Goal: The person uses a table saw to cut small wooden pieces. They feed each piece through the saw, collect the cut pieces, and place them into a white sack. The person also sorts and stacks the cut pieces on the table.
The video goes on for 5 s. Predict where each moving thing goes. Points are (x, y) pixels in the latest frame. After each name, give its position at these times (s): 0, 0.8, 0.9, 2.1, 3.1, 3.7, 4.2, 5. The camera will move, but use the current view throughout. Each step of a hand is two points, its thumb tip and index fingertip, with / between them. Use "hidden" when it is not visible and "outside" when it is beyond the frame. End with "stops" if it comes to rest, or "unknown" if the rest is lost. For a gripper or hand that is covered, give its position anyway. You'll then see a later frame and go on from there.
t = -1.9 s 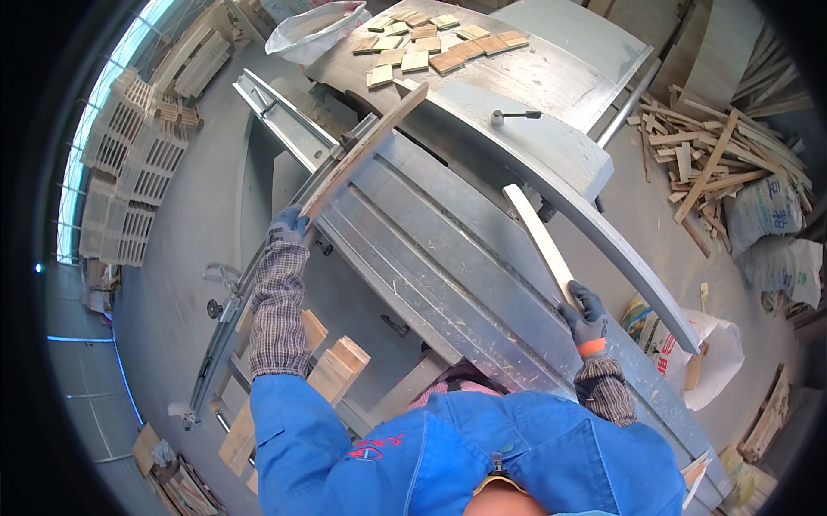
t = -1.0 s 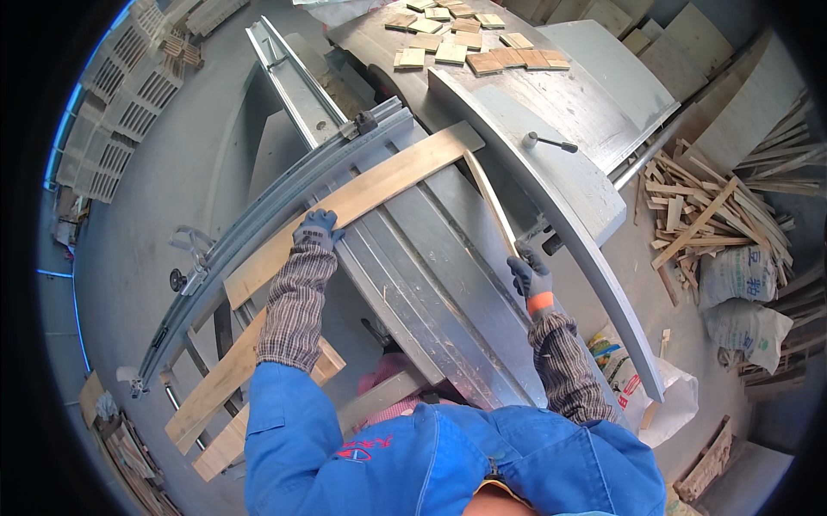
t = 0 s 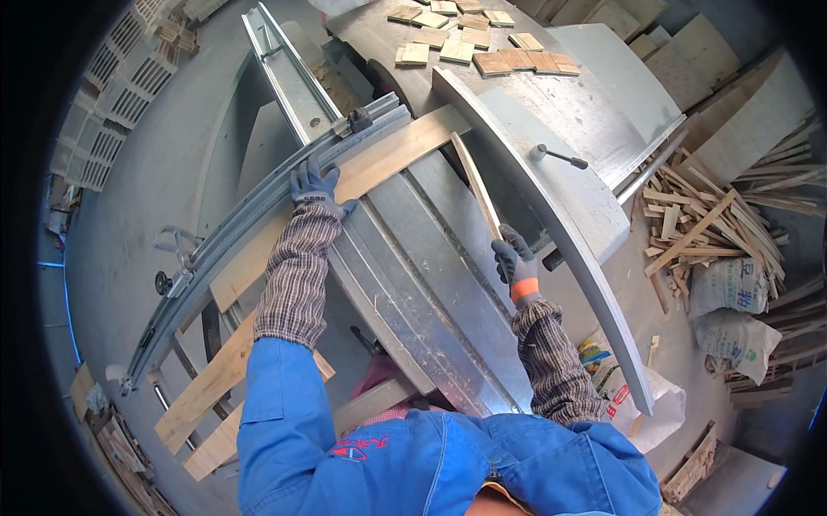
long wooden plank: (336, 193) (310, 177) (308, 173) (308, 181) (322, 179) (334, 174) (329, 183) (339, 184)
narrow wooden push stick: (481, 190) (459, 131) (462, 131) (402, 52) (544, 111) stops
metal sliding saw table with crosscut fence: (433, 273) (427, 254) (426, 250) (430, 250) (434, 245) (433, 232) (431, 240) (528, 365)
small square wood piece: hidden (423, 91) (422, 90) (397, 65) (459, 64) (461, 63) (500, 50) (657, 408)
left hand: (351, 205)/(333, 169) (344, 180)/(327, 151) (341, 177)/(324, 149) (344, 177)/(328, 151) (348, 181)/(331, 155) (350, 187)/(334, 159) (349, 183)/(332, 159) (331, 225)/(327, 178)
right hand: (495, 243)/(500, 228) (475, 176)/(480, 168) (482, 180)/(491, 166) (439, 67)/(427, 54) (561, 119)/(563, 99) (450, 79)/(474, 59) (505, 57)/(510, 48) (660, 414)/(659, 416)

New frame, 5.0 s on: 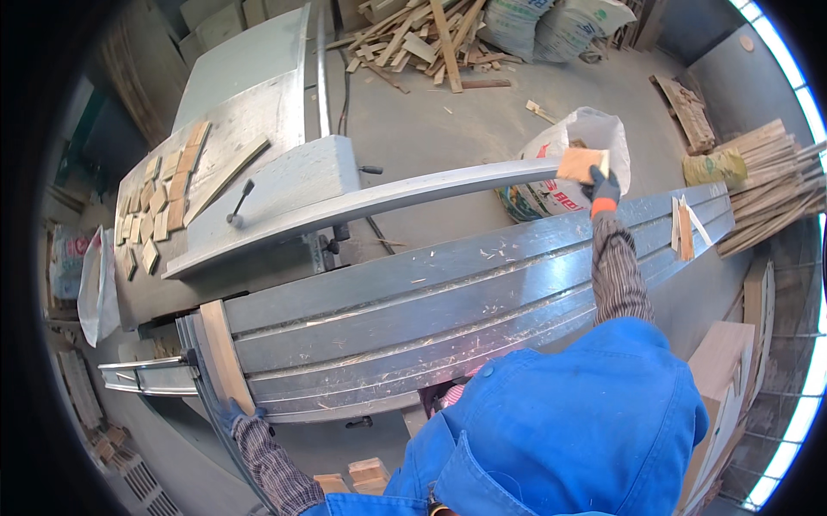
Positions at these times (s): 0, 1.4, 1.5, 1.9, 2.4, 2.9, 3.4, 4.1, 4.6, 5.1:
long wooden plank: (233, 391) (195, 396) (187, 395) (170, 395) (227, 421) (272, 427) (265, 392) (233, 375) (230, 375) (223, 368)
metal sliding saw table with crosscut fence: (433, 310) (339, 369) (339, 369) (339, 369) (339, 369) (339, 369) (339, 369) (413, 324) (427, 322) (443, 318)
left hand: (262, 411)/(227, 398) (204, 423)/(193, 420) (196, 419)/(186, 417) (167, 414)/(159, 396) (225, 427)/(218, 441) (286, 443)/(252, 429) (289, 417)/(253, 408) (257, 385)/(224, 388) (253, 381)/(220, 381) (247, 379)/(214, 379)
right hand: (590, 166)/(594, 164) (411, 204)/(404, 190) (399, 215)/(390, 202) (291, 362)/(272, 336) (284, 336)/(266, 327) (280, 336)/(266, 344) (296, 321)/(263, 314) (551, 271)/(557, 244) (548, 270)/(552, 251) (545, 270)/(554, 252)

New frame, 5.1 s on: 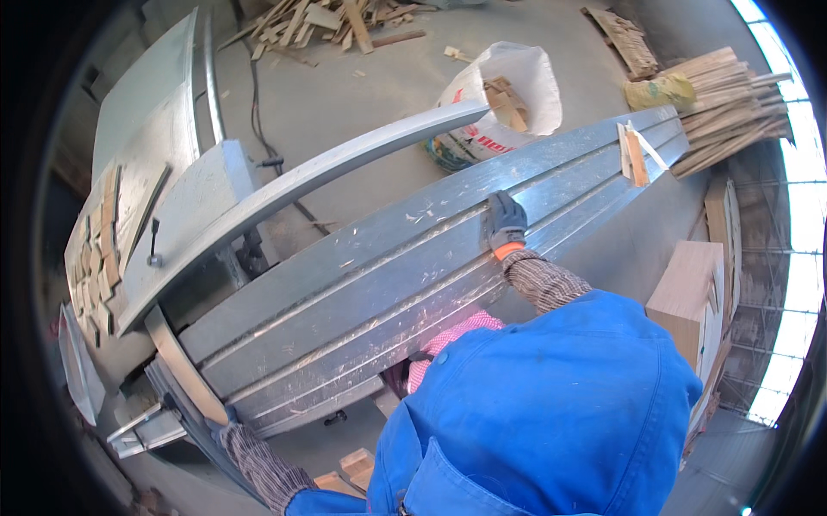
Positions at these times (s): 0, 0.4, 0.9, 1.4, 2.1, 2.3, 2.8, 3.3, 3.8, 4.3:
long wooden plank: (204, 400) (213, 405) (213, 404) (218, 404) (215, 407) (216, 409) (216, 411) (217, 411) (223, 425) (222, 421)
narrow wooden push stick: (143, 217) (143, 217) (143, 217) (143, 217) (140, 221) (129, 205) (189, 300) (190, 312) (183, 314) (214, 284)
metal sliding saw table with crosscut fence: (388, 290) (358, 296) (308, 322) (288, 348) (265, 354) (266, 349) (273, 346) (278, 349) (277, 345) (284, 337)
left hand: (228, 403)/(201, 414) (234, 413)/(216, 422) (233, 406)/(210, 419) (236, 406)/(212, 415) (232, 408)/(208, 421) (229, 406)/(201, 417) (227, 404)/(206, 410) stops
right hand: (488, 214)/(494, 193) (494, 209)/(497, 194) (468, 168)/(468, 156) (179, 173)/(166, 159) (165, 187)/(160, 171) (157, 166)/(161, 149) (228, 274)/(221, 264) (225, 294)/(215, 283) (217, 295)/(209, 284) (264, 272)/(252, 260)

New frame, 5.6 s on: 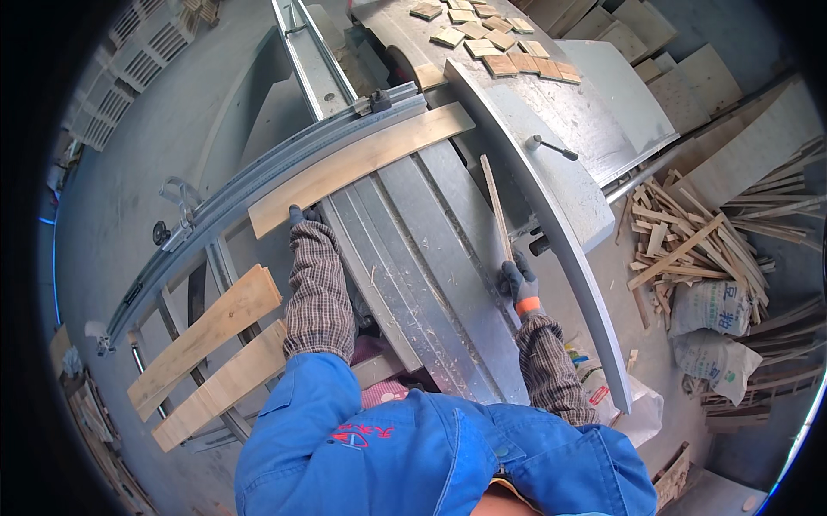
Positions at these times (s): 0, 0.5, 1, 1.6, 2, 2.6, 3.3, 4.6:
long wooden plank: (351, 163) (351, 161) (356, 157) (348, 156) (345, 151) (352, 161) (356, 163) (377, 146)
narrow wooden push stick: (498, 210) (482, 174) (483, 171) (480, 167) (476, 166) (500, 208) (506, 214) (478, 175)
small square wood piece: (430, 75) (430, 75) (430, 75) (430, 75) (435, 71) (442, 63) stops
small square wood piece: hidden hidden hidden (455, 101) (452, 96) (458, 82) stops
left hand: (302, 199)/(315, 206) (315, 194)/(311, 203) (352, 183)/(340, 138) (352, 176)/(338, 136) (348, 174)/(337, 148) (344, 192)/(333, 154) (339, 182)/(337, 172) (377, 166)/(359, 128)
right hand: (504, 264)/(509, 247) (494, 221)/(495, 208) (493, 218)/(496, 204) (490, 213)/(494, 201) (485, 213)/(488, 201) (505, 259)/(506, 245) (509, 266)/(510, 252) (490, 223)/(494, 208)

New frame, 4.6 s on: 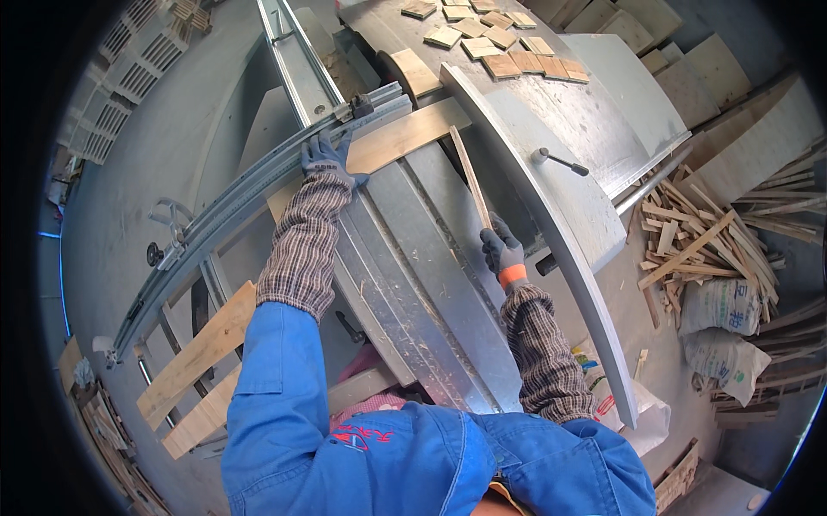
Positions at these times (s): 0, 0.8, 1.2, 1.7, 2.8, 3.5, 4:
long wooden plank: (363, 155) (351, 152) (354, 146) (349, 165) (496, 313) (410, 206) (400, 196)
narrow wooden push stick: (472, 181) (465, 163) (472, 125) (504, 258) (527, 347) (505, 287) (504, 300)
metal sliding saw table with crosscut fence: (426, 273) (424, 271) (430, 266) (430, 268) (488, 365) stops
small square wood piece: (407, 61) (401, 61) (387, 53) stops
small square wood piece: (423, 81) (421, 80) (407, 65) stops
small square wood piece: hidden (443, 102) (436, 84) (427, 79) stops
left hand: (364, 176)/(344, 137) (364, 173)/(344, 129) (358, 165)/(344, 141) (342, 161)/(334, 162) (512, 328)/(493, 298) (407, 252)/(386, 202) (396, 230)/(395, 183)
right hand: (484, 233)/(489, 216) (477, 212)/(482, 197) (482, 162)/(484, 153) (513, 319)/(529, 294) (492, 377)/(486, 330) (509, 335)/(534, 314) (515, 346)/(539, 333)

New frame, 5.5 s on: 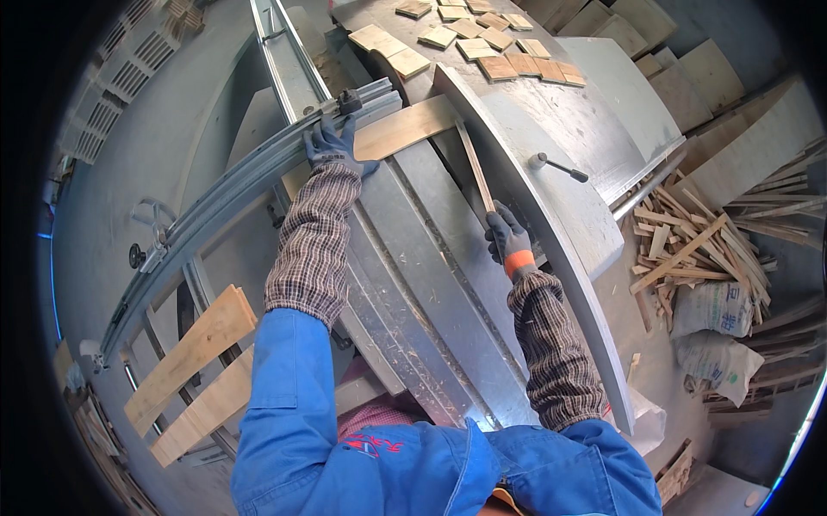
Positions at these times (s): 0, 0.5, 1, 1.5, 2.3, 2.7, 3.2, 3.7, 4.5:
long wooden plank: (367, 143) (365, 142) (363, 139) (346, 136) (348, 148) (340, 152) (341, 153) (339, 147) (335, 140)
narrow wooden push stick: (476, 168) (466, 173) (463, 168) (474, 180) (492, 265) (492, 280) (458, 152) (466, 126) (533, 336)
metal sliding saw table with crosscut fence: (429, 277) (424, 273) (422, 269) (421, 270) (427, 287) (423, 283) (422, 266) (427, 261) (414, 241)
small square wood piece: hidden hidden (435, 109) (429, 102) (429, 102) (429, 102) (427, 99) (426, 89) (448, 119)
left hand: (375, 161)/(349, 117) (373, 160)/(348, 119) (372, 157)/(346, 117) (362, 148)/(339, 118) (338, 176)/(324, 145) (331, 178)/(315, 154) (332, 179)/(314, 157) (330, 174)/(312, 153) (331, 163)/(313, 145)
right hand: (489, 214)/(491, 205) (482, 221)/(485, 208) (477, 217)/(480, 204) (487, 233)/(489, 219) (501, 325)/(506, 309) (506, 336)/(518, 315) (483, 192)/(483, 184) (488, 163)/(488, 159) (608, 259)/(615, 246)

